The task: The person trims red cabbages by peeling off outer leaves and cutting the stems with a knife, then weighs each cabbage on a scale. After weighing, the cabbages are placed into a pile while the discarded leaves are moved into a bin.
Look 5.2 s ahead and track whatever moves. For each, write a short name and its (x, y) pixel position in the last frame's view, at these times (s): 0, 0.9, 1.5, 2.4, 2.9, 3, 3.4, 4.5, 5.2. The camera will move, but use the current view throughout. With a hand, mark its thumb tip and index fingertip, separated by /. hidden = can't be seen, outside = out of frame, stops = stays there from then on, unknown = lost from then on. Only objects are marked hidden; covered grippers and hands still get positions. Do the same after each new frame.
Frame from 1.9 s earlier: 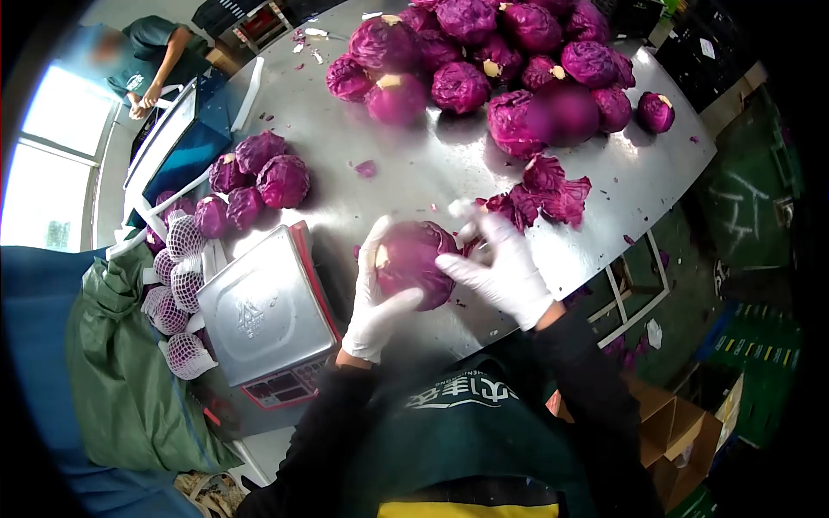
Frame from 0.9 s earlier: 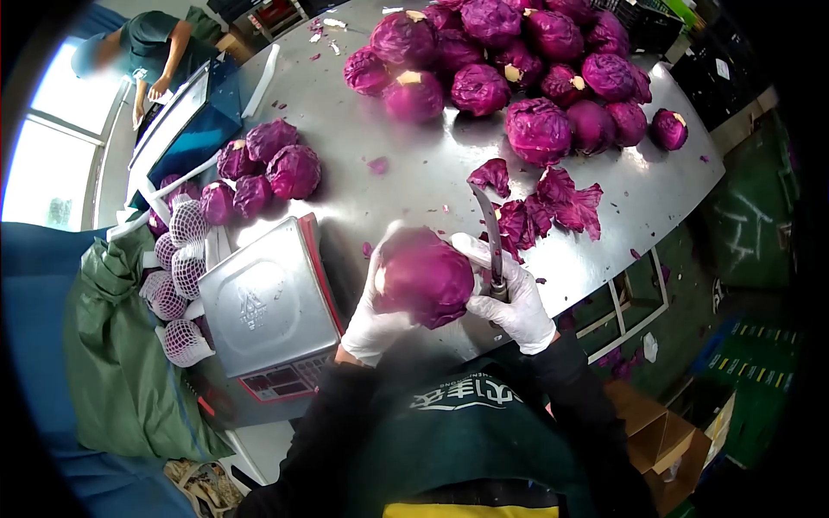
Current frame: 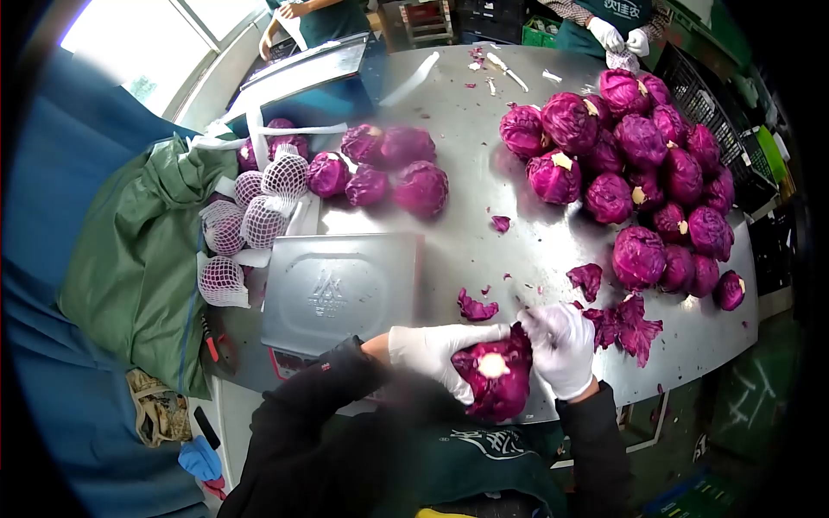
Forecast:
curved knife with wooden handle: (531, 317) (569, 333) (562, 335) (623, 355) (532, 385) (532, 378) (541, 358) (550, 362) (558, 362)
red cabbage: (492, 376) (366, 151) (363, 144) stops
red cabbage: (569, 122) (569, 122) (577, 110) (540, 327) (507, 366) (506, 363) (507, 358) (507, 382) (510, 364)
left hand: (470, 404)/(519, 338) (403, 143)/(392, 97) (590, 93)/(579, 88) (533, 309)/(545, 301) (519, 383)/(520, 329) (519, 379)/(516, 327) (526, 367)/(511, 318) (502, 416)/(502, 357) (497, 400)/(522, 335)
right hand: (525, 324)/(525, 314) (550, 349)/(550, 336) (549, 349)/(543, 339) (594, 379)/(609, 355) (538, 407)/(544, 392) (540, 398)/(544, 387) (551, 373)/(553, 366) (539, 375)/(536, 357) (541, 374)/(542, 374)

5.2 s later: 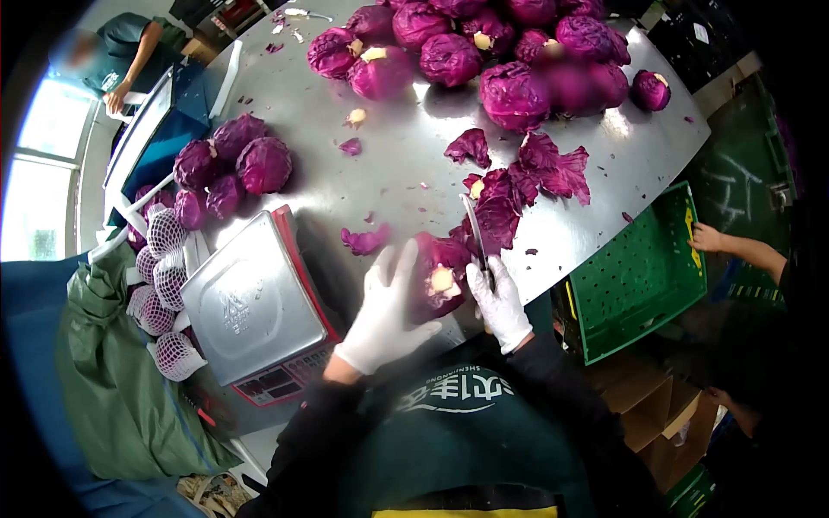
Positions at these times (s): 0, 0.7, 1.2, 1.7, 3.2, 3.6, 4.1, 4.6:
curved knife with wooden handle: (479, 246) (484, 266) (476, 251) (489, 250) (467, 275) (464, 261) (464, 214) (432, 229)
red cabbage: (431, 276) (464, 266) (454, 264) (451, 267) (444, 264) (442, 261) (445, 263) (437, 269)
left hand: (431, 321)/(407, 242) (478, 298)/(459, 229) (469, 290)/(445, 222) (465, 299)/(428, 241) (467, 302)/(420, 230) (469, 294)/(420, 228) (461, 303)/(419, 236) (454, 309)/(414, 237)
right hand: (465, 269)/(471, 268) (491, 287)/(499, 244) (483, 264)/(482, 231) (473, 276)/(491, 231) (472, 292)/(483, 239) (476, 266)/(482, 229) (460, 247)/(470, 208) (445, 261)/(446, 217)

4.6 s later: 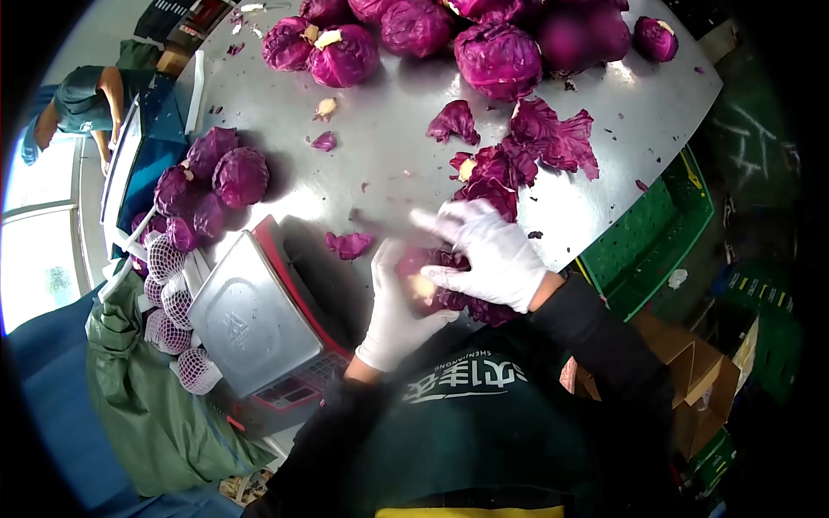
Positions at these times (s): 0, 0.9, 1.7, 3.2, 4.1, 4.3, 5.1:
curved knife with wooden handle: (412, 233) (440, 204) (542, 179) (525, 243) (501, 259) (507, 246) (609, 151)
red cabbage: (424, 275) (432, 270) (500, 236) (501, 246) (478, 242) (478, 242) (457, 239)
bunch of loose purple cabbage leaves: (547, 140) (547, 140) (547, 140) (547, 140) (547, 140) (547, 140) (564, 132)
purple cabbage leaf: (482, 300) (614, 228) (614, 228) (614, 228) (614, 228) (614, 228) (583, 215)
left hand: (449, 312)/(396, 240) (446, 313)/(404, 238) (479, 282)/(502, 170) (513, 280)/(498, 202) (497, 268)/(450, 204) (499, 268)/(453, 202) (461, 268)/(423, 199)
right hand: (429, 269)/(427, 216) (475, 221)/(459, 198) (541, 198)/(517, 178) (530, 256)/(541, 217) (505, 277)/(531, 226) (512, 256)/(530, 218) (595, 163)/(604, 153)

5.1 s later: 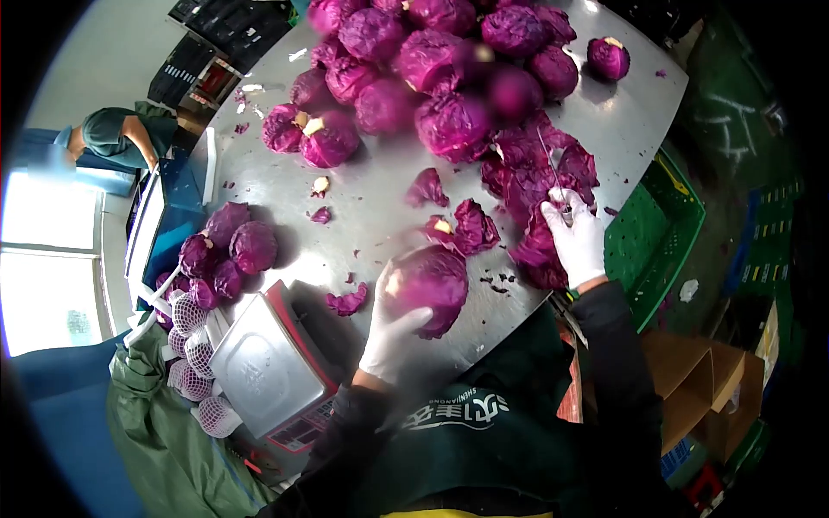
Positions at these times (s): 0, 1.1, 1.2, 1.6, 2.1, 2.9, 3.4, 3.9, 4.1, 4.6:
curved knife with wooden handle: (560, 188) (445, 222) (449, 217) (386, 268) (304, 239) (312, 225) (416, 230) (629, 211) (604, 206) (607, 208)
red cabbage: (426, 290) (383, 291) (380, 292) (349, 309) (301, 330) (163, 322) (178, 257) hidden hidden hidden
red cabbage: (434, 62) (434, 62) (434, 62) (434, 62) (434, 62) (434, 62) (434, 62) (434, 62) (434, 62) (456, 58)
bunch of loose purple cabbage leaves: (540, 175) (533, 180) (533, 180) (533, 180) (533, 180) (533, 180) (533, 180) (656, 205) (645, 230) (645, 230)
purple cabbage leaf: (540, 253) (527, 228) (527, 228) (527, 228) hidden hidden hidden hidden hidden hidden
left hand: (429, 314)/(397, 259) (368, 281)/(426, 266) (365, 288)/(422, 272) (350, 309)/(389, 293) (266, 323)/(314, 303) (154, 343)/(155, 317) (185, 250)/(167, 256) (156, 235)/(140, 249) (217, 147)/(198, 123) (455, 82)/(449, 25)
right hand: (545, 203)/(557, 190) (420, 261)/(418, 253) (418, 250)/(422, 251) (362, 317)/(351, 280) (319, 323)/(318, 296) (300, 258)/(307, 236) (404, 254)/(406, 226) (615, 195)/(617, 189) (593, 194)/(596, 182) (589, 208)/(587, 192)

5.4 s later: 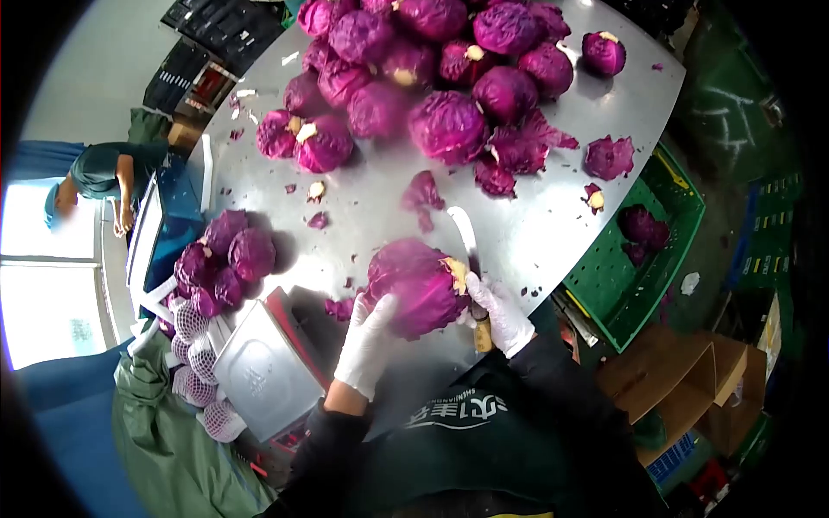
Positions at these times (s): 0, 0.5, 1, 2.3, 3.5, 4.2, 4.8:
curved knife with wooden handle: (474, 272) (480, 298) (477, 324) (466, 265) (510, 281) (495, 271) (481, 289)
red cabbage: (416, 287) (424, 322) (427, 324) (396, 298) (414, 278) (419, 292) (403, 302)
pale cabbage stem piece: (456, 273) (458, 298) (463, 302) (489, 255) stops
left hand: (387, 295)/(386, 273) (425, 339)/(379, 290) (438, 338)/(407, 289) (365, 310)/(379, 281) (367, 292)/(417, 277) (294, 356)/(388, 277) (344, 316)/(366, 294)
right hand: (471, 273)/(452, 286) (474, 304)/(471, 294) (482, 344)/(488, 338) (455, 278)/(441, 262) (480, 292)/(476, 289) (468, 314)/(462, 249) (445, 341)/(438, 263)

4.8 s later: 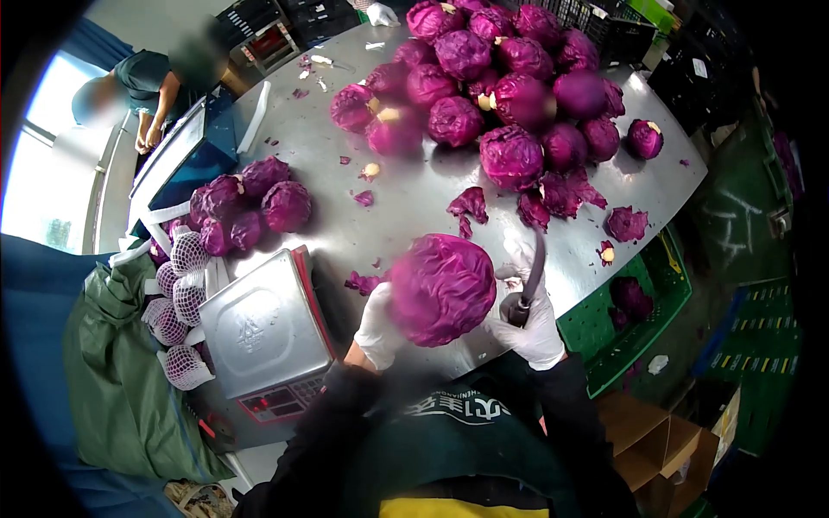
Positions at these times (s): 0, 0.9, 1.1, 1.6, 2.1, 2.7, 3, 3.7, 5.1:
curved knife with wooden handle: (530, 285) (472, 281) (482, 292) (459, 278) (527, 278) (517, 201) (514, 308) (503, 308) (473, 300)
red cabbage: (440, 289) (267, 138) (294, 128) (268, 113) stops
red cabbage: (354, 107) (354, 107) (354, 107) (358, 105) (338, 109) (454, 200) (492, 251) (447, 307) (437, 304)
left hand: (388, 284)/(413, 271) (280, 142)/(241, 114) (310, 133)/(283, 103) (350, 125)/(352, 73) (335, 94)/(325, 89) (422, 174)/(491, 212) (433, 204)/(453, 213) (461, 327)/(438, 270) (449, 322)/(430, 266)
right hand: (484, 325)/(502, 255) (451, 301)/(449, 284) (462, 303)/(461, 290) (444, 289)/(440, 280) (537, 285)/(534, 270) (511, 198)/(490, 189) (536, 258)/(510, 254) (501, 323)/(509, 297) (482, 311)/(482, 306)

